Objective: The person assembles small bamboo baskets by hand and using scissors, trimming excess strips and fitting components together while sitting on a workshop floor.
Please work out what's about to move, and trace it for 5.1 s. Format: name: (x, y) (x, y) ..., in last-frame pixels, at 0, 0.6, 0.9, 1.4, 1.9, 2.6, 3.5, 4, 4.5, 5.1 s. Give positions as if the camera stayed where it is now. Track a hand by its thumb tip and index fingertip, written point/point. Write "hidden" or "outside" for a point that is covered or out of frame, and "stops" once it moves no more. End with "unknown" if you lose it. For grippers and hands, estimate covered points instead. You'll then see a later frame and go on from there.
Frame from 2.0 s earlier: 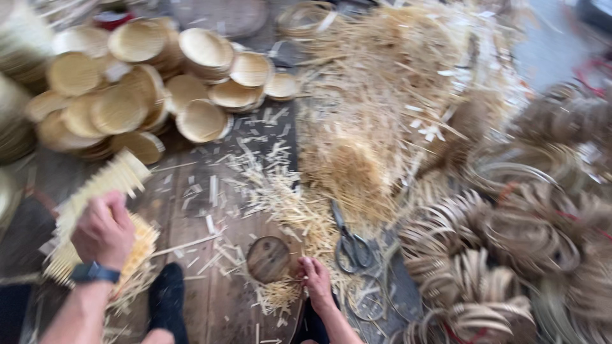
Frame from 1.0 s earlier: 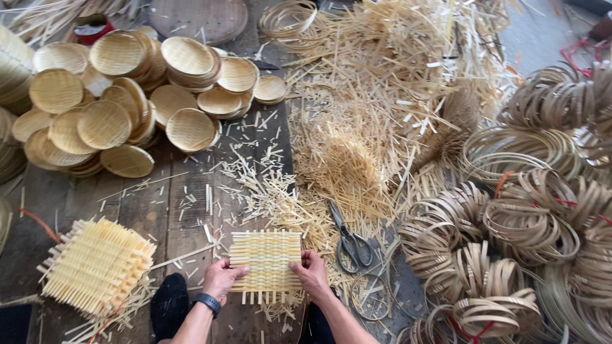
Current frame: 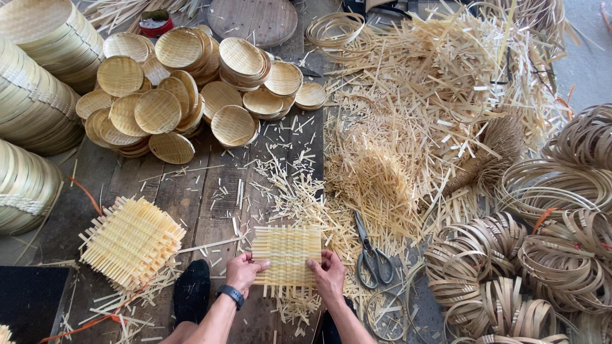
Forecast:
woven bamboo mat (basket base): (287, 256) (288, 257) (287, 257) (287, 253) (287, 253) (298, 284) stops
thin bamboo rim ring: (386, 315) (386, 315) (386, 315) (386, 315) (378, 295) (362, 258) (338, 315) (319, 261) (303, 254) (295, 265)
left hand: (266, 263)/(262, 257) (270, 263)/(264, 257) (269, 264)/(265, 259) (269, 262)/(262, 254) (266, 262)/(260, 254) (332, 260)/(339, 259) (316, 229)/(316, 270) (284, 221)/(305, 244) (273, 214)/(275, 228) (291, 223)/(287, 235)
right hand: (309, 259)/(317, 252) (310, 256)/(320, 247) (318, 258)/(325, 252) (371, 317)/(388, 311) (372, 324)/(374, 322) (393, 269)/(399, 258) (327, 269)/(330, 265) (320, 253)/(327, 243) (348, 224)/(330, 235) (326, 231)/(339, 253)

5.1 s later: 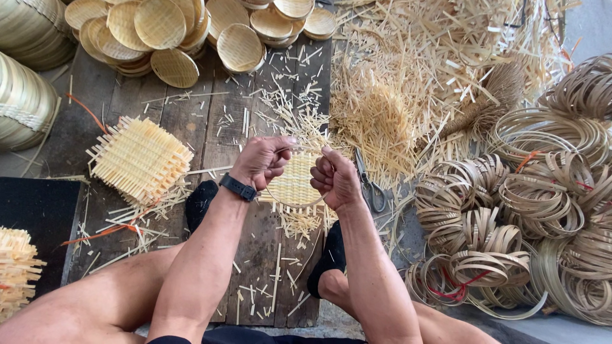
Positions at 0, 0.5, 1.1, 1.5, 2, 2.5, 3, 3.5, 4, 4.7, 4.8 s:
woven bamboo mat (basket base): (295, 182) (295, 182) (293, 163) (290, 167) (285, 175) (282, 175) (290, 173) (285, 171) (290, 168) (318, 163) (319, 160)
thin bamboo rim ring: (295, 177) (296, 176) (288, 182) (287, 183) (293, 183) (293, 184) (301, 187) (299, 186) (296, 185) (300, 197) (298, 197)
left hand: (292, 139)/(287, 150) (276, 162)/(274, 162) (269, 175)/(267, 173) (269, 175)/(266, 174) (274, 178)/(269, 174) (273, 177)/(269, 176) (301, 166)/(304, 164) (302, 161)/(297, 164) (299, 163)/(296, 161) (293, 219)/(299, 190) (298, 214)/(304, 188)
right hand: (325, 148)/(336, 170) (322, 171)/(324, 170) (312, 181)/(314, 177) (310, 182)/(313, 179) (311, 183)/(313, 179) (311, 182)/(313, 179) (293, 200)/(291, 210) (316, 173)/(320, 178) (314, 166)/(316, 176) (357, 211)/(370, 199) (355, 212)/(372, 198)

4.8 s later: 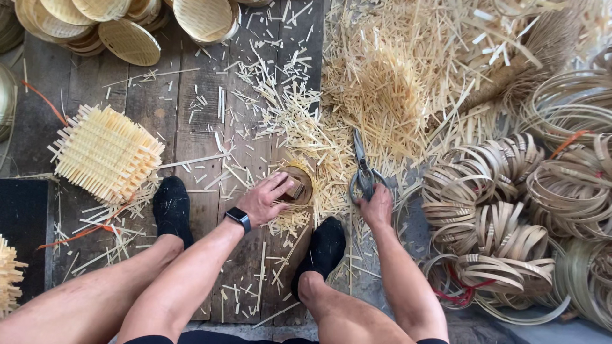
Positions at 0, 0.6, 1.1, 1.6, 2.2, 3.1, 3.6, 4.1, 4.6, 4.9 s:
woven bamboo mat (basket base): (298, 166) (300, 162) (288, 159) hidden hidden hidden hidden hidden hidden hidden
thin bamboo rim ring: (292, 187) (283, 175) (289, 175) (291, 185) (290, 181) (292, 184) (286, 183) (288, 183) stops
round wooden mold: (293, 187) (284, 175) (291, 177) (293, 185) (289, 181) (292, 184) (286, 183) (288, 183) stops
metal scissors: (364, 172) (354, 208) (332, 185) (331, 184) (335, 187) (336, 189) (338, 188) (329, 189) (345, 189) (335, 190)
left hand: (290, 208)/(296, 180) (286, 187)/(301, 169) (286, 186)/(299, 168) (294, 195)/(302, 174) (295, 191)/(289, 171) (294, 194)/(289, 172) (297, 195)/(296, 169) (297, 194)/(293, 170) (297, 198)/(298, 173) (286, 194)/(309, 176)
right hand: (358, 199)/(377, 184) (344, 222)/(359, 224) (337, 202)/(356, 190) (341, 195)/(354, 188) (349, 191)/(358, 188) (346, 194)/(358, 187) (347, 203)/(362, 190) (338, 203)/(355, 191) (355, 199)/(365, 197) (346, 201)/(359, 195)

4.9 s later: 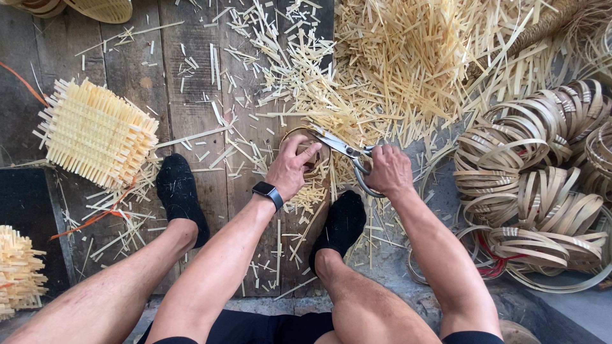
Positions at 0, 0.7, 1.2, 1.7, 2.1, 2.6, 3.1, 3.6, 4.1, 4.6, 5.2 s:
woven bamboo mat (basket base): hidden hidden hidden hidden hidden hidden hidden (179, 40) outside stops
thin bamboo rim ring: (304, 151) (303, 152) (303, 155) (316, 163) (316, 159) (315, 157) (321, 160) (179, 40) outside stops
round wooden mold: (304, 152) (303, 153) (304, 158) (317, 165) (319, 157) (316, 159) (323, 171) (325, 175) (305, 165) (313, 146) (309, 144)
metal scissors: (353, 155) (366, 154) (380, 141) (392, 138) stops
left hand: (298, 163)/(324, 143) (297, 170)/(319, 160) (300, 169)/(317, 151) (303, 151)/(298, 147) (300, 146)/(300, 147) (296, 167)/(301, 162) (316, 153)/(316, 141) (96, 41)/(131, 39) (294, 150)/(300, 154) (163, 149)/(138, 127) (104, 128)/(97, 124)
right hand: (365, 168)/(380, 160) (376, 165)/(390, 162) (376, 164)/(396, 155) (335, 153)/(336, 156) (339, 159)/(336, 163) (333, 163)/(337, 170) (315, 164)/(327, 164) (339, 166)/(337, 170) (335, 151)/(312, 164) (327, 158)/(323, 167) (336, 158)/(328, 166)

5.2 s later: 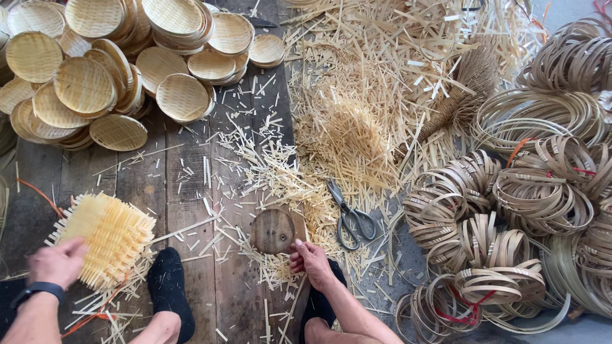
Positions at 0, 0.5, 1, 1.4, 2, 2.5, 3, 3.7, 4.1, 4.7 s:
square woven bamboo mat: (96, 229) (251, 218) (264, 235) (266, 231) (275, 231) (262, 235) (260, 230) (257, 232) (254, 226) (254, 226)
square woven bamboo mat: hidden (121, 225) (121, 225) (121, 225) (223, 222) (129, 223) stops
left hand: (83, 243)/(77, 240) (238, 251)/(243, 246) (230, 236)/(226, 233) (193, 234)/(190, 233) (192, 235)/(188, 235) (239, 243)/(223, 232) (243, 241)/(240, 232) (235, 244)/(231, 236) (213, 241)/(196, 235) (209, 236)/(196, 229)
right hand: (298, 240)/(293, 248) (304, 225)/(290, 228) (288, 234)/(294, 238) (294, 228)/(295, 233) (294, 228)/(296, 233) (284, 235)/(287, 233) (285, 228)/(289, 231) (375, 205)/(378, 205) (491, 209)/(491, 213) (523, 253)/(539, 244)

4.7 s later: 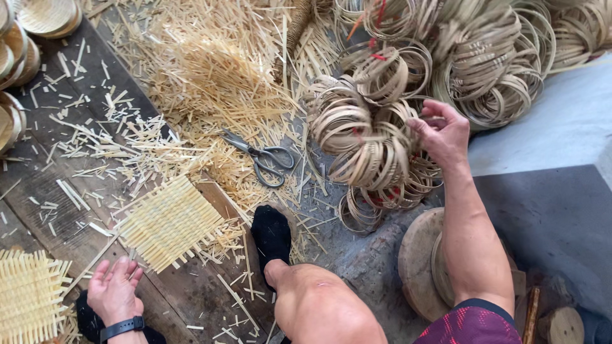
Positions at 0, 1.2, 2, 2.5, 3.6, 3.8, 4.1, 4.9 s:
bundle of bamboo rings with red tie: hidden (461, 118) (479, 68) (452, 146) stops
small bunch of bamboo rings: (360, 210) (360, 210) (360, 210) (327, 184) (335, 180) stops
thin bamboo rim ring: hidden hidden hidden hidden (222, 229) (213, 272) (193, 292) (143, 254)
left hand: (126, 261)/(108, 262) (119, 266)/(110, 265) (119, 274)/(112, 274) (106, 278)/(99, 277) (196, 222)/(212, 210) (158, 241)/(180, 225) (84, 246)/(127, 282) (75, 249)/(99, 245)
right hand: (411, 118)/(423, 102) (426, 134)/(462, 111) (411, 87)/(415, 81) (318, 193)/(320, 194) (221, 233)/(207, 208) (180, 256)/(171, 249) (149, 263)/(146, 262) (151, 203)/(149, 219)

